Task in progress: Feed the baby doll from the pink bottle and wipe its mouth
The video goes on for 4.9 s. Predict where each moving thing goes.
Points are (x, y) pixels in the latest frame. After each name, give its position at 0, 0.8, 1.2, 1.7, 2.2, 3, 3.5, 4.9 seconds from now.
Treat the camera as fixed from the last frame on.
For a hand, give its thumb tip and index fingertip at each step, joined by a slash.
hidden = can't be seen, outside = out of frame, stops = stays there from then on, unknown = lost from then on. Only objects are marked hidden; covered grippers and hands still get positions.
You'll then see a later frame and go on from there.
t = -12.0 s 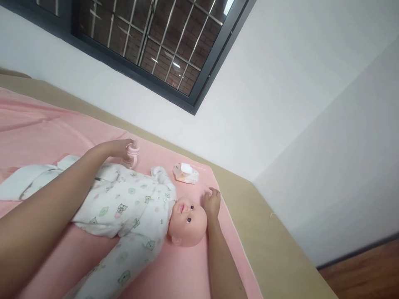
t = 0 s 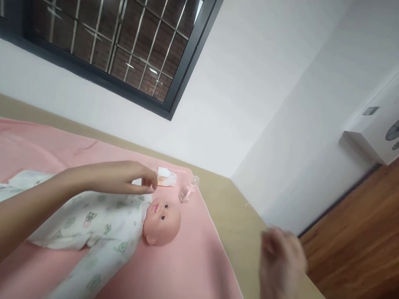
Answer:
pink baby bottle: (186, 192) (185, 188) (186, 190) (172, 167) (148, 164) (113, 158) (110, 162) (114, 163)
clear bottle cap: (195, 180) (193, 178) (194, 179) (186, 162) (163, 160) (183, 188) (181, 187) (183, 190)
left hand: (151, 192)/(152, 198) (135, 179)/(140, 183) (135, 182)/(139, 183) (151, 173)/(158, 163) (144, 175)/(161, 159) (117, 160)/(118, 153) (112, 161)/(112, 154) (161, 176)/(161, 170)
right hand: (273, 228)/(277, 246) (189, 184)/(193, 177) (189, 185)/(195, 176) (178, 167)/(186, 155) (150, 167)/(162, 154) (178, 189)/(184, 184) (177, 191)/(186, 183) (199, 187)/(191, 191)

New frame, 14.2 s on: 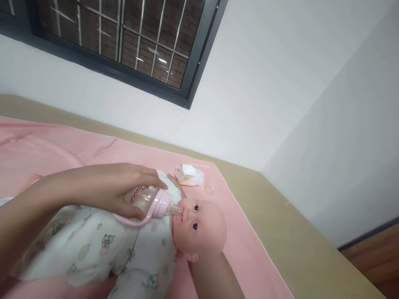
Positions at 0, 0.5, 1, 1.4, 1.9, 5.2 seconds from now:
pink baby bottle: (149, 203) (149, 203) (149, 194) (140, 161) (131, 163) (133, 165)
baby doll in white pajamas: (119, 237) (119, 236) (120, 234) (120, 228) (112, 228) (123, 239)
left hand: (138, 209)/(166, 196) (139, 208)/(166, 198) (139, 192)/(161, 180) (137, 159)/(148, 153) (129, 167)/(131, 152) unknown
right hand: (198, 261)/(196, 252) (199, 260)/(201, 256) (203, 261)/(196, 260) (195, 257)/(188, 251) (144, 226)/(152, 218) (205, 175)/(198, 175)

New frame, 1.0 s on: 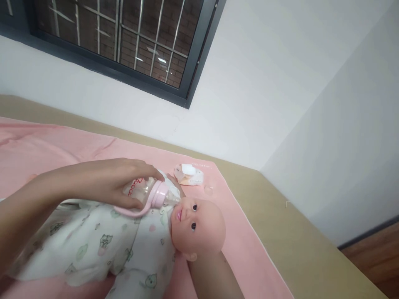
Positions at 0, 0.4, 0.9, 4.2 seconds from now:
pink baby bottle: (147, 194) (138, 161) (130, 163) (132, 165)
baby doll in white pajamas: (118, 234) (118, 228) (111, 228) (122, 239)
left hand: (137, 191)/(160, 179) (136, 159)/(147, 152) (128, 167)/(130, 152) unknown
right hand: (202, 260)/(195, 259) (194, 256)/(187, 250) (143, 226)/(151, 218) (204, 174)/(198, 175)

